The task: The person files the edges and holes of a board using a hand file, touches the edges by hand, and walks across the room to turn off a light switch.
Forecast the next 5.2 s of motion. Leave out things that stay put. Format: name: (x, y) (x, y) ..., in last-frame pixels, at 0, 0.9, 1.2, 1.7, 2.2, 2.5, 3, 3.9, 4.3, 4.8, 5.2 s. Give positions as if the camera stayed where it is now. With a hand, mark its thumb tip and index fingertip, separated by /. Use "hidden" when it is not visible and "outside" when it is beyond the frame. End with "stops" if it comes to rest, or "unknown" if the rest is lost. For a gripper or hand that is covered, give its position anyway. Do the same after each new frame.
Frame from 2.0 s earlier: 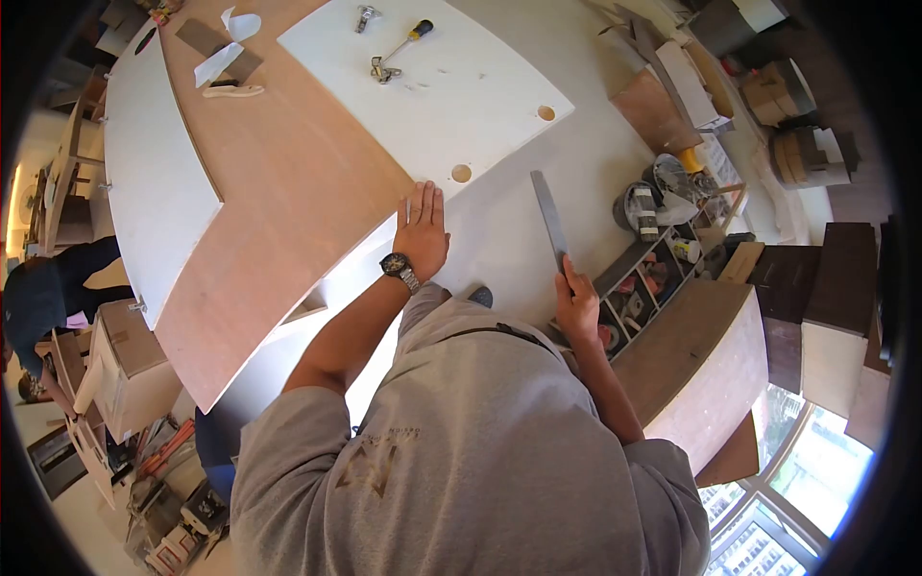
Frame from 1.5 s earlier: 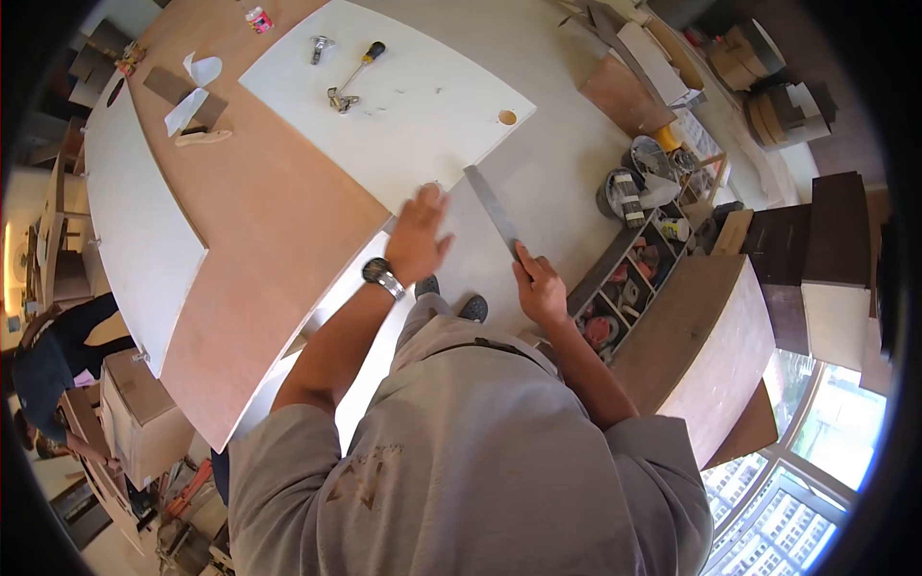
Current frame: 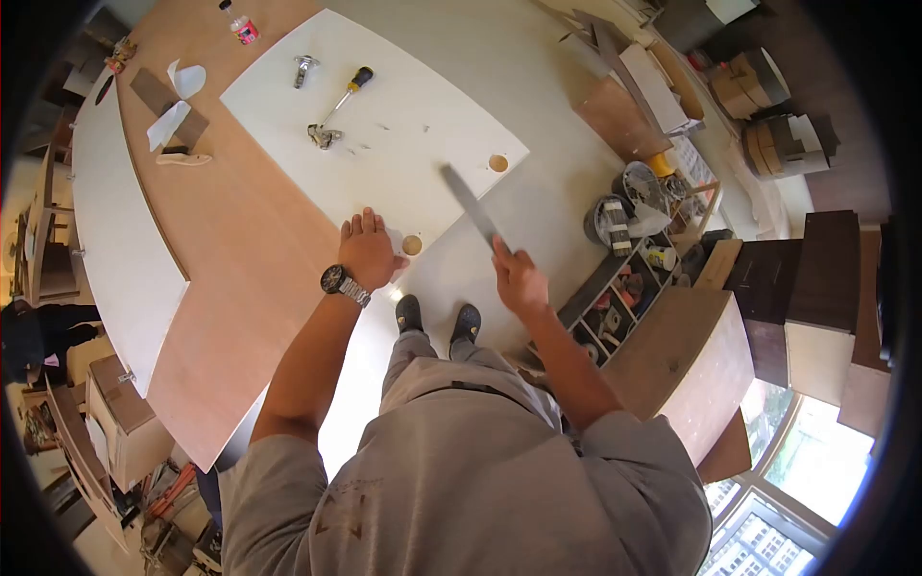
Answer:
flat metal hand file with black and yellow handle: (478, 216) (462, 247) (464, 179) (461, 251) (502, 236) (456, 245) (442, 198) (442, 243) (440, 251) (473, 228) (485, 222)
left hand: (401, 259)/(375, 216) (383, 143)/(389, 120) (400, 249)/(376, 201) (398, 279)/(373, 214) (432, 181)/(426, 154) (395, 206)/(383, 175) (406, 274)/(385, 221) (405, 275)/(386, 219) (407, 272)/(384, 218) (429, 252)/(395, 211) (426, 248)/(394, 211)
right hand: (496, 260)/(494, 240) (485, 294)/(483, 271) (486, 233)/(483, 212) (480, 293)/(477, 273) (513, 289)/(515, 266) (479, 288)/(475, 265) (465, 249)/(463, 226) (464, 286)/(461, 265) (464, 295)/(458, 272) (491, 267)/(490, 243) (501, 259)/(500, 237)

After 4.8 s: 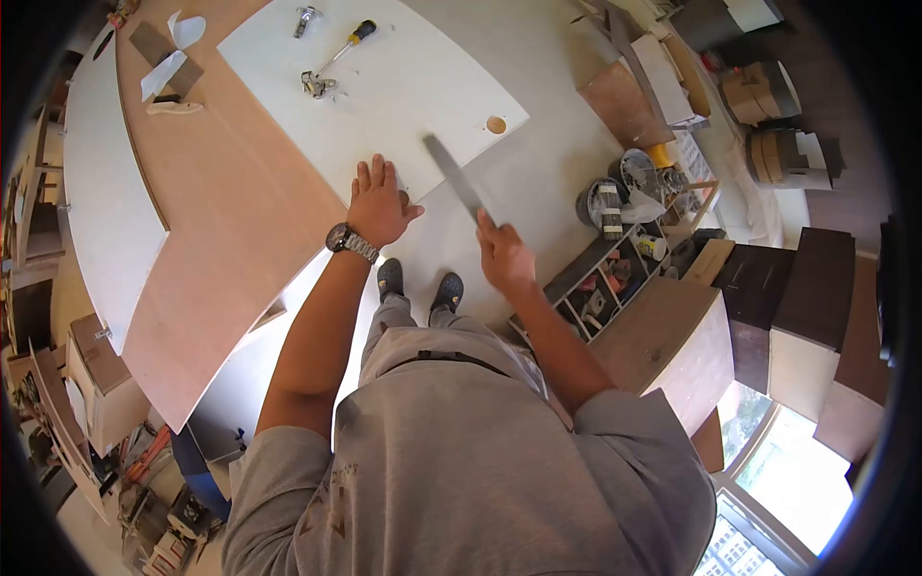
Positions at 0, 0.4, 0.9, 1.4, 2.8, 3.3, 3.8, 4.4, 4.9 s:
flat metal hand file with black and yellow handle: (464, 187) (477, 183) (484, 129) (477, 131) (446, 144) (453, 147) (475, 175) (481, 118) (488, 149)
right hand: (479, 229)/(480, 204) (491, 223)/(492, 200) (501, 172)/(499, 152) (493, 174)/(492, 152) (465, 195)/(463, 174) (472, 191)/(469, 168) (493, 214)/(493, 191) (495, 160)/(494, 140) (509, 196)/(506, 174)

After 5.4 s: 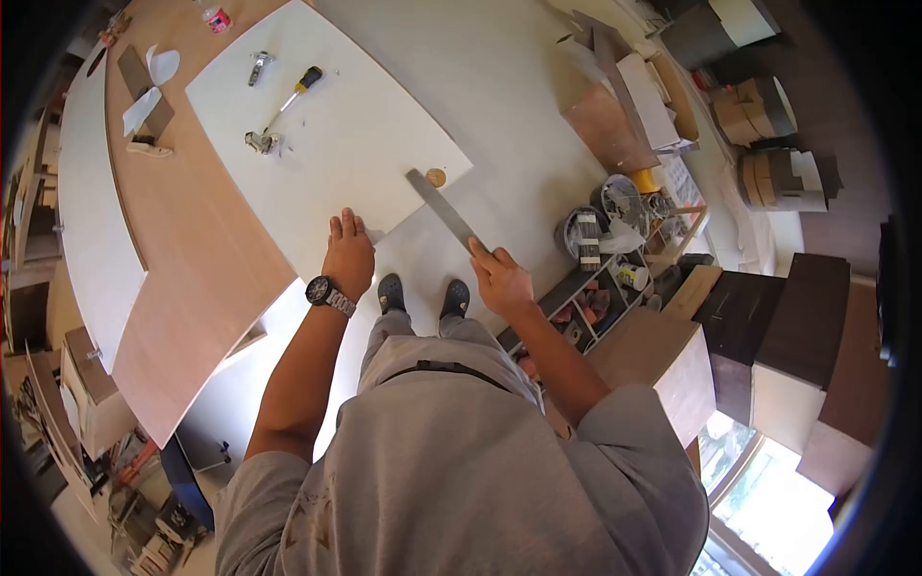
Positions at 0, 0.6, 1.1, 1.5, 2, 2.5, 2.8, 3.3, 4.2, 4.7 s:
flat metal hand file with black and yellow handle: (449, 216) (446, 153) (434, 86) (378, 178) (425, 237) (412, 234) (416, 212) (395, 190) (415, 167) (422, 194)
left hand: (365, 249)/(354, 218) (371, 255)/(352, 221) (414, 186)/(396, 178) (420, 214)/(383, 213) (467, 273)/(432, 267) (454, 260)/(417, 258) (457, 248)/(424, 238) (432, 226)/(400, 213) (453, 198)/(423, 188) (462, 224)/(430, 215)
right hand: (474, 257)/(469, 235) (473, 199)/(467, 179) (440, 108)/(426, 100) (418, 142)/(403, 131) (381, 111)/(375, 84) (374, 110)/(375, 86) (368, 109)/(375, 89) (366, 106)/(375, 92) stops

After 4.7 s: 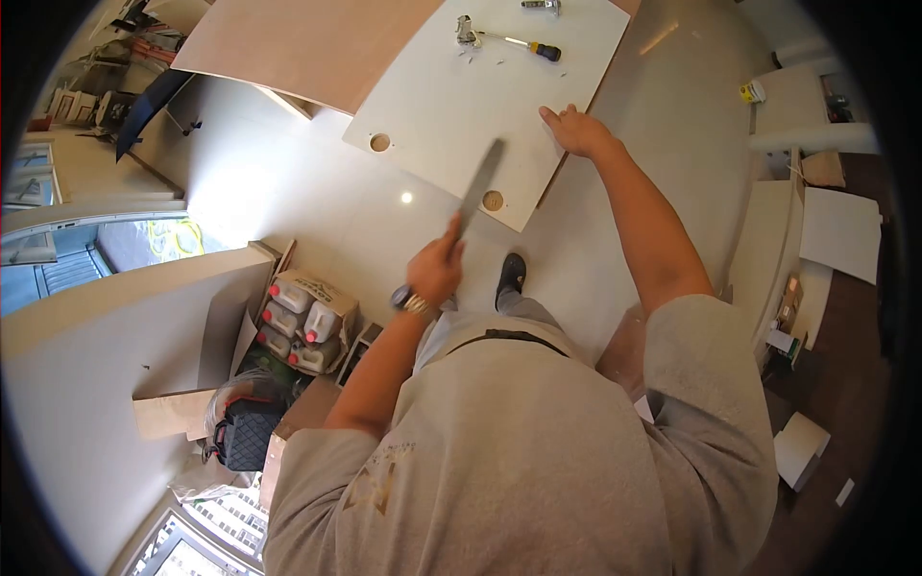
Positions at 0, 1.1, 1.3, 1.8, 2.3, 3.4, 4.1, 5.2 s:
flat metal hand file with black and yellow handle: (474, 196) (519, 190) (494, 253) (520, 236) (530, 207) (534, 234) (518, 208) (509, 219)
left hand: (461, 245)/(456, 211) (509, 250)/(500, 217) (500, 303)/(488, 273) (525, 288)/(511, 260) (540, 256)/(523, 230) (561, 267)/(538, 251) (520, 262)/(507, 232) (503, 269)/(495, 239)
right hand: (540, 108)/(561, 123) (549, 120)/(568, 112) (548, 120)/(568, 118) (546, 119)/(568, 120) (548, 124)/(565, 109) (559, 126)/(561, 102) (553, 122)/(564, 104) (550, 116)/(562, 103)

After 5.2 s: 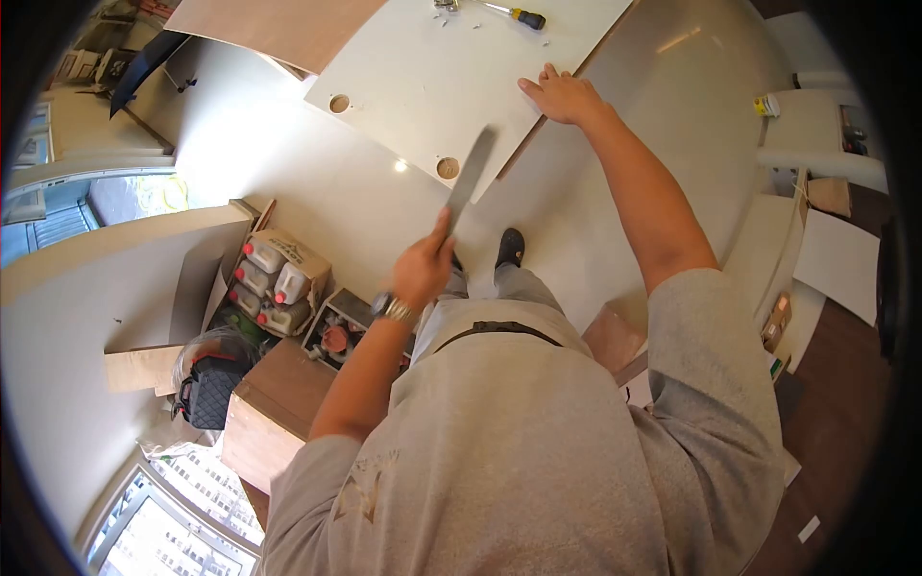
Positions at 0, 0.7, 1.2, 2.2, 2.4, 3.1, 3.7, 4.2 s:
flat metal hand file with black and yellow handle: (462, 189) (449, 195) (468, 183) (422, 177) (472, 159) (490, 162) (458, 161) (268, 315)
left hand: (451, 242)/(446, 209) (441, 237)/(439, 204) (456, 235)/(453, 200) (412, 226)/(407, 194) (453, 211)/(453, 175) (461, 218)/(461, 182) (441, 216)/(436, 181) (300, 348)/(279, 338)
right hand: (523, 84)/(542, 73) (523, 82)/(547, 73) (522, 78)/(547, 76) (521, 81)/(546, 72) (522, 80)/(546, 72) (521, 82)/(546, 73) (520, 87)/(545, 75) (402, 105)/(433, 60)

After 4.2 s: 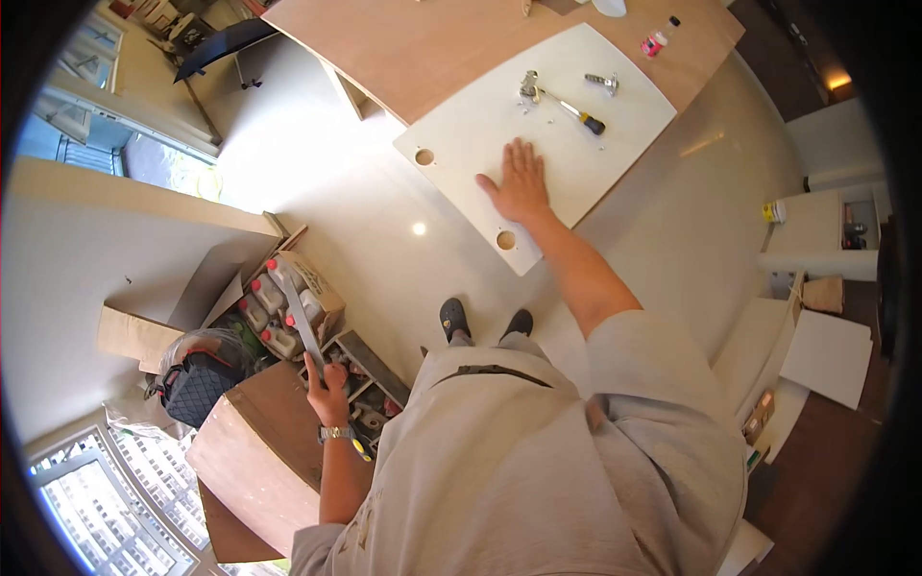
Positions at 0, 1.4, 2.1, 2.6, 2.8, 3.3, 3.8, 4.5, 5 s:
flat metal hand file with black and yellow handle: (304, 328) (335, 349) (359, 338) (368, 334) (373, 331) (409, 305) (485, 280) (520, 264) (505, 273)
left hand: (328, 368)/(307, 354) (349, 377)/(332, 361) (372, 373)/(354, 355) (385, 369)/(363, 349) (388, 367)/(367, 347) (413, 347)/(393, 326) (469, 320)/(465, 296) (493, 299)/(497, 275) (486, 311)/(481, 285)
right hand: (479, 176)/(512, 144) (514, 208)/(536, 174) (517, 275)/(521, 243) (505, 262)/(506, 259) (505, 263)/(508, 269) (548, 271)/(552, 263) (576, 202)/(590, 182) (582, 195)/(590, 182) (574, 198)/(586, 181)

